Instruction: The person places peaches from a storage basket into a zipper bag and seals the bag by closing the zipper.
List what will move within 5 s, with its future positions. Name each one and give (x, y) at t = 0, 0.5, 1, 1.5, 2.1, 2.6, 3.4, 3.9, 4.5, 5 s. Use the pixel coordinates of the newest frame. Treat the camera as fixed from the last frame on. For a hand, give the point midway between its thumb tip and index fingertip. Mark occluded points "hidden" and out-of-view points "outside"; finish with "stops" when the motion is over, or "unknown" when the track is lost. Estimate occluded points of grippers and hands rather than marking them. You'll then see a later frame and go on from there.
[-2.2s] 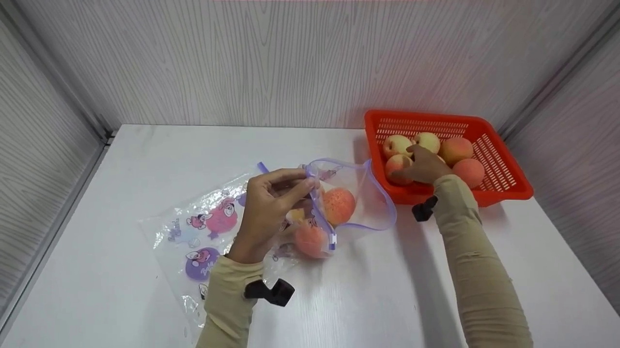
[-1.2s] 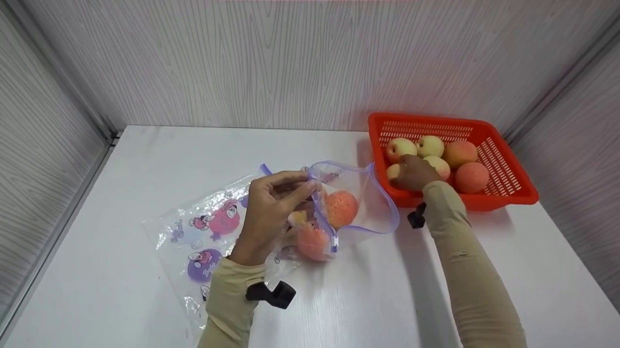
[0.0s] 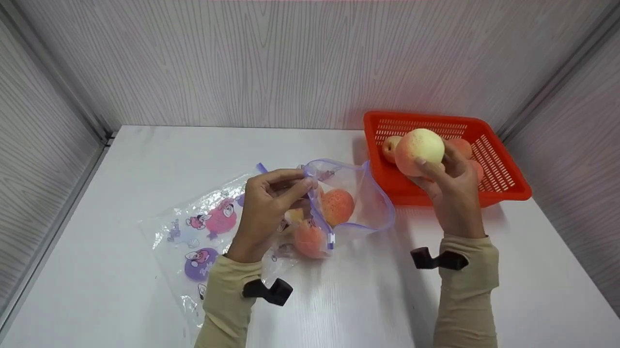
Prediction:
pink and pale yellow peach: (419, 153) (409, 158) (399, 164) (383, 173) (335, 208) stops
yellow peach with pink blush: (431, 165) (431, 165) (431, 165) (431, 165) (431, 165) (431, 165) (431, 165) (425, 168) (421, 174) (419, 176)
right hand: (422, 141) (416, 150) (401, 160) (386, 168) (398, 161) (463, 147) (423, 141) (422, 154) (411, 169) (407, 170)

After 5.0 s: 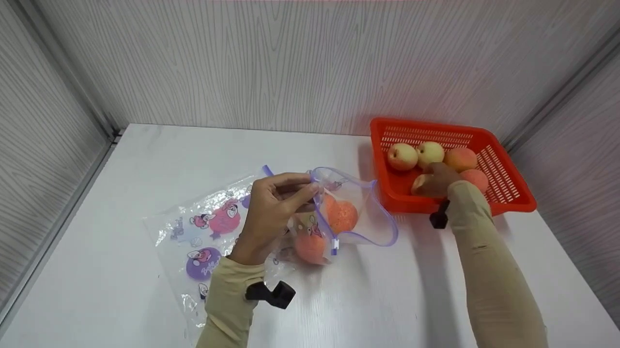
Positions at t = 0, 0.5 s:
right hand: (412, 178) (416, 163)

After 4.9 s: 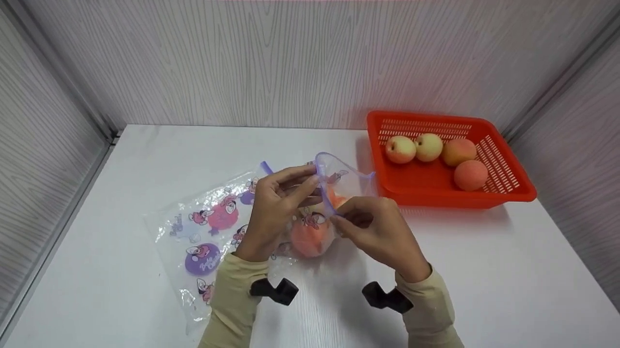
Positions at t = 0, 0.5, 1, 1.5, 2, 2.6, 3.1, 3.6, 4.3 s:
clear cartoon-printed zipper bag with purple seal: (323, 209) (325, 196) (332, 196) (342, 217) (352, 230) (362, 234) (354, 221) (350, 210) (339, 210)
left hand: (315, 170) (311, 171) (304, 167) (298, 164) (305, 164) (304, 164) (288, 162) (276, 161) (263, 161)
right hand: (327, 216) (338, 182) (355, 164) (376, 161) (388, 170) (401, 181) (408, 176) (424, 164) (420, 162)

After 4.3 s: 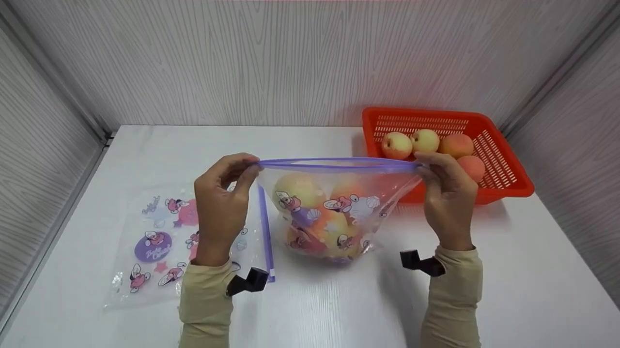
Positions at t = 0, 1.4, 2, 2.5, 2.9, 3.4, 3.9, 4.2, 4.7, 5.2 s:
clear cartoon-printed zipper bag with purple seal: (331, 208) (336, 206) (359, 219) (361, 220) (362, 218) (362, 214) (358, 210) (356, 209) stops
left hand: (254, 159) (267, 144) (407, 161) (407, 165) (409, 164) (403, 161) (395, 157) (392, 156) (389, 156) (391, 161)

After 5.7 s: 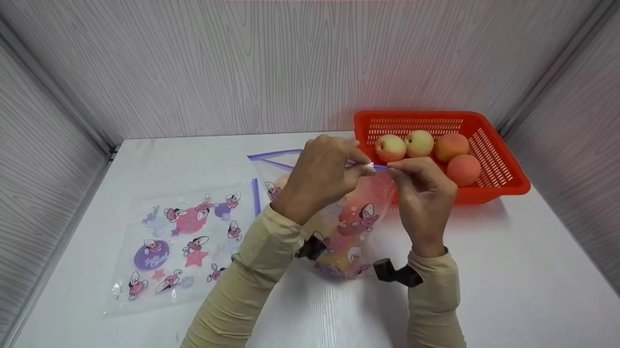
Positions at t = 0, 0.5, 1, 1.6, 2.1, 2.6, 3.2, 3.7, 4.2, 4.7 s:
left hand: (369, 162) (368, 164) (370, 167) (352, 161) (335, 164) (315, 167) (296, 168) (280, 167) (261, 169) (251, 170)
right hand: (386, 160) (384, 161) (385, 160) (390, 159) (394, 159) (402, 157) (406, 156) stops

